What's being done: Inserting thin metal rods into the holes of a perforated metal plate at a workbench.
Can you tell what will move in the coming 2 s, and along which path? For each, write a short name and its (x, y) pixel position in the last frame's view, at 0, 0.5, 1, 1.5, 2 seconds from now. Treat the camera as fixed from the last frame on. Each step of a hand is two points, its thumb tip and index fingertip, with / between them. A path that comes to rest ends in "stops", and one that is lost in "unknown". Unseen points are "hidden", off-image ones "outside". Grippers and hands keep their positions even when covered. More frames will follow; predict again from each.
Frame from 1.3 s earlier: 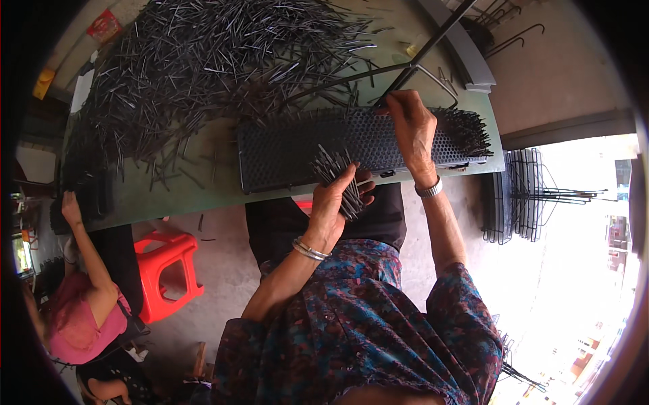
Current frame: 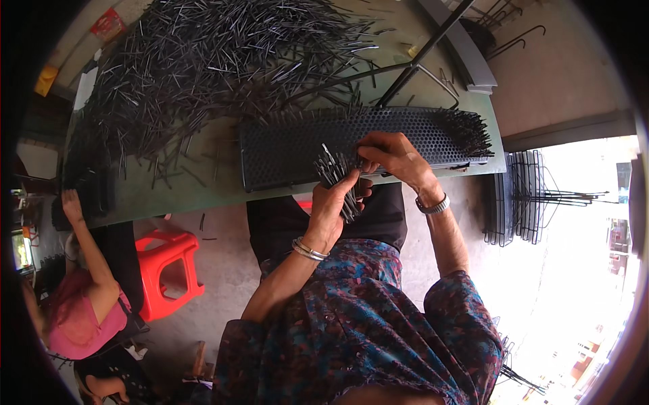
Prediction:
bundle of thin dark metal rods: (338, 182) (338, 184) (338, 190) (331, 186) (326, 174)
thin dark metal rod: (356, 162) (373, 124) (364, 107) hidden hidden
left hand: (355, 170)/(360, 171) (349, 168)/(357, 170) (345, 175)/(355, 176) (340, 172)/(348, 181) (337, 160)/(343, 170)
right hand: (363, 150)/(359, 150) (378, 118)/(378, 116) (376, 100)/(376, 98) (369, 116)/(371, 107) (370, 137)/(373, 124)

